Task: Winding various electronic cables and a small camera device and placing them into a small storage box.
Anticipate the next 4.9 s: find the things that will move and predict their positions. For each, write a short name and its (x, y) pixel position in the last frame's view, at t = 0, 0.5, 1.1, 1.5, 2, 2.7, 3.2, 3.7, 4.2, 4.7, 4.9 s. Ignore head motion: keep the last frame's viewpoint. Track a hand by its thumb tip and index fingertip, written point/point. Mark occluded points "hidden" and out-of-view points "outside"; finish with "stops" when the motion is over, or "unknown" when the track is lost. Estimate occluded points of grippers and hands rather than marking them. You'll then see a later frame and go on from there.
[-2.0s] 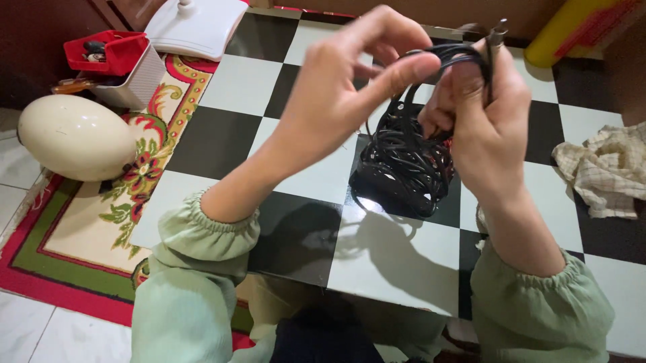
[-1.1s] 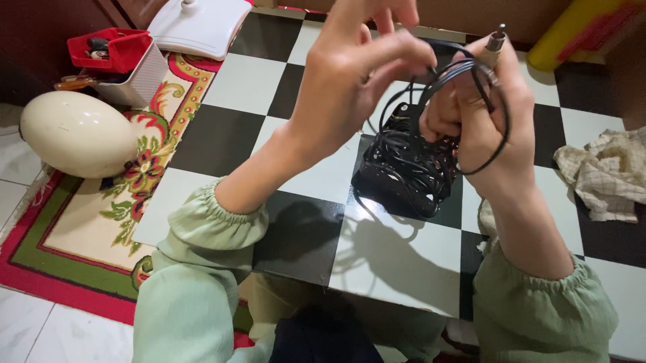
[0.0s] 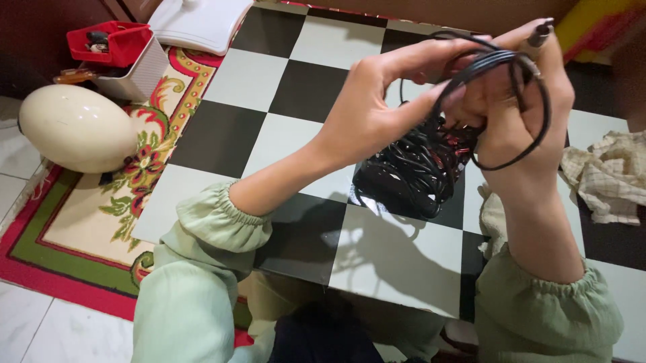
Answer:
thin black cable with yellow and white plugs: (490, 79) (453, 78) (465, 90) (456, 100) (435, 112) (427, 107) (406, 104) (398, 84) (408, 106) (397, 87) (412, 124)
left hand: (438, 83)/(466, 53) (440, 68)/(438, 53) (437, 98)/(455, 93) (425, 92)/(452, 100) (446, 153)/(439, 128) (402, 74)/(398, 114) (380, 60)/(384, 100) (373, 50)/(367, 103) (409, 89)/(405, 119) (405, 75)/(431, 96) (426, 118)/(444, 150)
right hand: (498, 58)/(489, 65) (449, 93)/(469, 59) (429, 89)/(483, 64) (440, 120)/(489, 74) (468, 94)/(488, 76) (516, 97)/(451, 111) (444, 138)/(424, 133) (495, 111)/(488, 108) (439, 137)/(430, 134) (506, 88)/(480, 80) (481, 65)/(462, 7)

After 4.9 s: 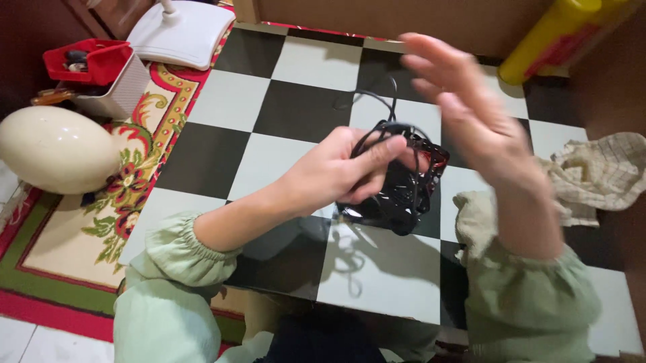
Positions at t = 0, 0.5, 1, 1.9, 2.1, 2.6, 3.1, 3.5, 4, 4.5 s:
thin black cable with yellow and white plugs: (386, 146) (365, 133) (370, 133) (382, 108) (367, 110) (387, 185) (364, 161) (352, 131) (344, 100) (367, 101)
left hand: (398, 142)/(417, 169) (373, 118)/(356, 155) (371, 113)/(362, 140) (371, 109)/(371, 126) (358, 94)/(350, 120) (392, 203)/(404, 181) (366, 143)/(359, 134) (367, 116)/(349, 141) (316, 61)/(328, 94) (326, 94)/(358, 137)
right hand: (444, 94)/(423, 43) (487, 94)/(463, 101) (465, 144)/(441, 140) (408, 197)/(407, 136) (506, 131)/(493, 129) (360, 147)/(351, 153) (379, 164)/(367, 176) (581, 72)/(547, 113) (345, 188)/(345, 186) (420, 121)/(396, 117)

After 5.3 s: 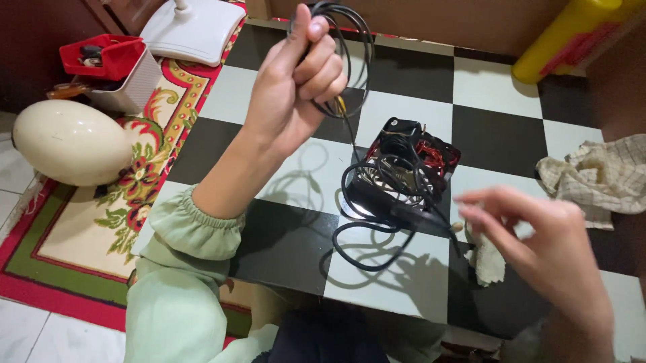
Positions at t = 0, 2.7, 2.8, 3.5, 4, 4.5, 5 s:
thin black cable with yellow and white plugs: (338, 55) (404, 113) (402, 103) (368, 93) (382, 109) (387, 121) (349, 101)
left hand: (292, 8)/(318, 42) (394, 120)/(380, 153) (389, 109)/(385, 138) (370, 122)/(400, 105) (377, 129)/(377, 140) (385, 130)/(380, 162) (347, 51)/(338, 83)
right hand: (466, 220)/(459, 208) (572, 112)/(540, 111) (526, 118)/(501, 114) (537, 51)/(522, 2) (600, 34)/(544, 55) (426, 79)/(411, 41) (387, 94)/(392, 78)

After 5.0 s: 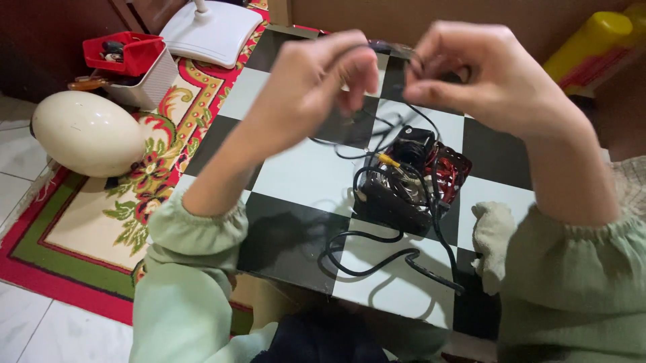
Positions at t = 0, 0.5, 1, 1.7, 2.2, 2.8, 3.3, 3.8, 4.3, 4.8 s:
thin black cable with yellow and white plugs: (371, 101) (318, 89) (439, 114) (359, 106) (338, 73) (314, 18) (358, 135) (382, 203) (342, 156) (423, 153)
left hand: (375, 53)/(362, 83) (294, 17)/(287, 41) (319, 54)/(319, 58) (219, 121)/(252, 131) (134, 149)/(151, 192) (193, 138)/(190, 106) (364, 162)/(384, 163) (382, 231)/(399, 234) (331, 119)/(342, 126) (432, 152)/(433, 159)
right hand: (407, 96)/(412, 82) outside/(457, 25) outside/(555, 42) (480, 78)/(486, 112) unknown

